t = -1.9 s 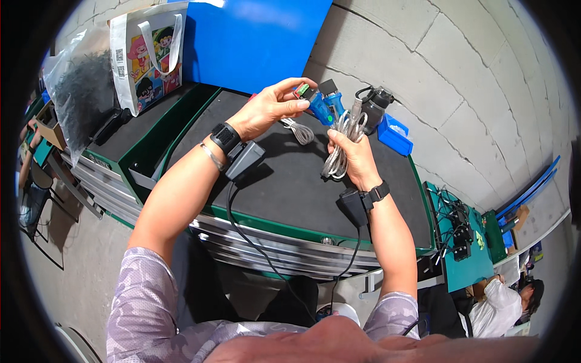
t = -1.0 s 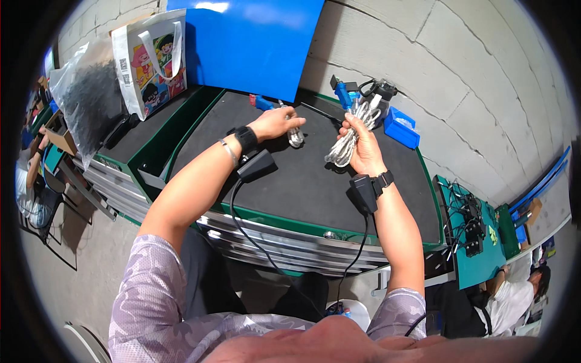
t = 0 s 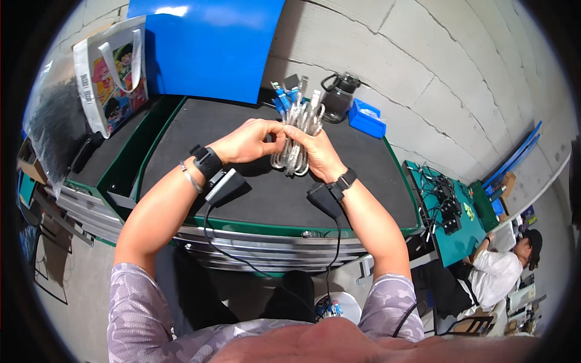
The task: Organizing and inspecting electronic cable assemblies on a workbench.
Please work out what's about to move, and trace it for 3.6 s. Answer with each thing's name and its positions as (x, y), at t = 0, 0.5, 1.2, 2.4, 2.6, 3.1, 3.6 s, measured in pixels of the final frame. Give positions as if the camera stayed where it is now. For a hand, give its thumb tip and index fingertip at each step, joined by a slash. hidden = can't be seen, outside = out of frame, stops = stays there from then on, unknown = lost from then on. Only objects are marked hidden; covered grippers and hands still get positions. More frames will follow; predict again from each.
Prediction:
bunch of coiled cables with blue adapters: (299, 130) (299, 124) (291, 129) (163, 264) (111, 282) (168, 338) (164, 308)
left hand: (277, 147)/(276, 146) (265, 104)/(275, 104) (272, 100)/(267, 101) (205, 301)/(189, 250) (119, 290)/(114, 260) (159, 331)/(165, 337) (158, 300)/(158, 302)
right hand: (290, 127)/(286, 125) (300, 125)/(294, 114) (293, 139)/(280, 126) (199, 309)/(181, 283) (184, 306)/(163, 271) (226, 282)/(220, 277) (224, 297)/(215, 297)

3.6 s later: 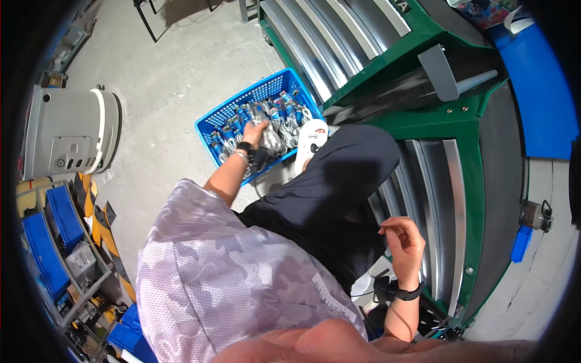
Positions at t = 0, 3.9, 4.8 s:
left hand: (268, 121)/(263, 122) (502, 225)/(506, 213) (512, 163)/(509, 161)
right hand: (387, 232)/(386, 226) (327, 272)/(328, 272) (506, 292)/(523, 272)

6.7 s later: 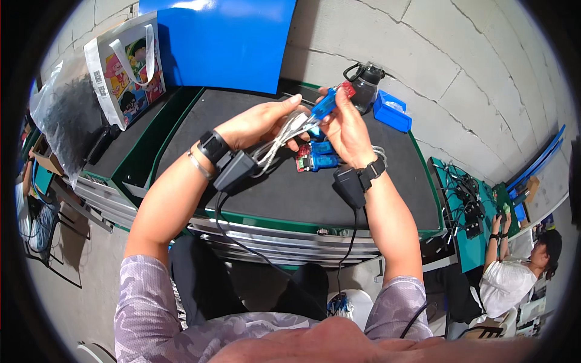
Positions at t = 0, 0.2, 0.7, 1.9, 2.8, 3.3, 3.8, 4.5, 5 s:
coiled silver cable with blue adapter: (300, 125) (306, 113) (320, 107) (320, 109) (297, 102) (291, 112) (277, 92) (290, 103) (291, 104)
left hand: (298, 97)/(309, 120) (295, 103)/(304, 127) (300, 136)/(304, 117) (298, 109)/(307, 133) (291, 119)/(293, 93) (299, 115)/(298, 103) (287, 101)/(285, 87) (299, 112)/(302, 95) (299, 112)/(301, 96)
right hand: (346, 91)/(321, 93) (363, 86)/(344, 86) (331, 99)/(329, 95) (336, 95)/(328, 102) (342, 91)/(323, 87) (320, 103)/(317, 104) (371, 89)/(364, 90) (333, 97)/(323, 92) (329, 99)/(324, 92)

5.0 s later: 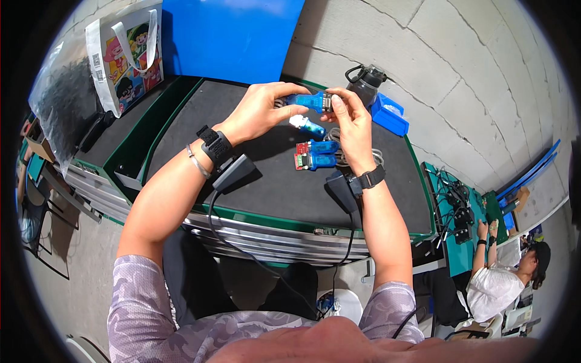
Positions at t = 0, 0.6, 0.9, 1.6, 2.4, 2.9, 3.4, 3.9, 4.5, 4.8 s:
coiled silver cable with blue adapter: (295, 101) (293, 102) (292, 103) (302, 100) (304, 121) (299, 113) (320, 111) (287, 71) (251, 102) (229, 106)
left hand: (303, 110)/(305, 93) (302, 110)/(304, 94) (302, 111)/(304, 95) (286, 119)/(280, 107) (301, 107)/(289, 141) (297, 98)/(298, 133) (305, 116)/(302, 131) (284, 84)/(278, 91) (252, 100)/(242, 98) (254, 87)/(251, 78)
right hand: (334, 99)/(328, 91) (331, 101)/(326, 94) (326, 101)/(323, 96) (352, 95)/(342, 93) (360, 92)/(353, 100) (348, 93)/(334, 101) (334, 98)/(323, 105) (342, 101)/(344, 96) (339, 131)/(334, 132) (327, 145)/(329, 142)

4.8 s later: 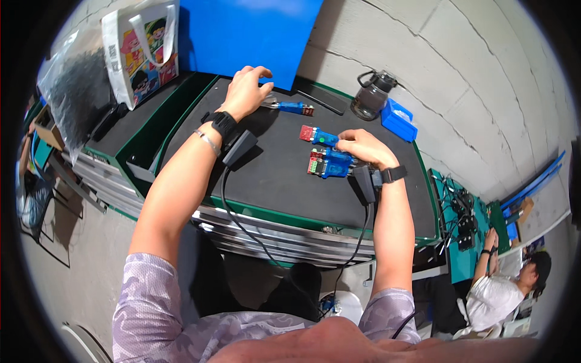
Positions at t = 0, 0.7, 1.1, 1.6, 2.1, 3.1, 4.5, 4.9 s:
coiled silver cable with blue adapter: (338, 142) (367, 95) (325, 95) (336, 101) (334, 97) (329, 102) (322, 102) (315, 112)
left hand: (270, 86)/(267, 76) (313, 93)/(319, 98) (323, 112)/(315, 129) (324, 118)/(321, 116) (322, 111)/(319, 108) (315, 106)/(317, 110) (305, 109)/(302, 96) (311, 138)/(315, 113)
right hand: (339, 145)/(341, 142) (388, 95)/(376, 94) (371, 95)/(350, 83) (380, 94)/(353, 91) (365, 98)/(352, 88) (355, 106)/(352, 91) (367, 98)/(357, 95) (365, 100)/(354, 87)

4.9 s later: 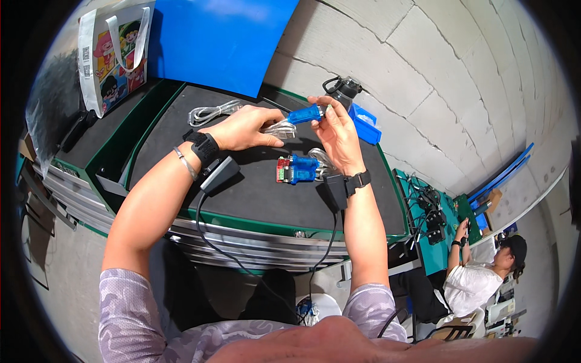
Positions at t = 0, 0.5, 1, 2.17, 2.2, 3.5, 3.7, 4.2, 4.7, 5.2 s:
coiled silver cable with blue adapter: (287, 123) (273, 119) (278, 116) (277, 110) (275, 110) (275, 122) (277, 119) (274, 101) (254, 131) (254, 131)
coiled silver cable with blue adapter: (314, 162) (314, 162) (314, 162) (314, 162) (314, 162) (314, 162) (314, 162) (314, 162) (313, 162) (356, 125)
left hand: (277, 147)/(281, 122) (275, 142)/(273, 113) (283, 130)/(278, 112) (280, 120)/(277, 103) (280, 119)/(277, 102) (281, 109)/(272, 130) (280, 105)/(275, 127) (273, 108)/(265, 98) (267, 111)/(266, 101) (276, 115)/(275, 109)
right hand: (331, 109)/(320, 96) (305, 124)/(306, 105) (313, 122)/(312, 107) (308, 121)/(312, 102) (307, 121)/(312, 102) (331, 108)/(316, 111) (332, 107)/(319, 110) (329, 110)/(324, 106) (304, 172)/(300, 155) (370, 107)/(367, 102)

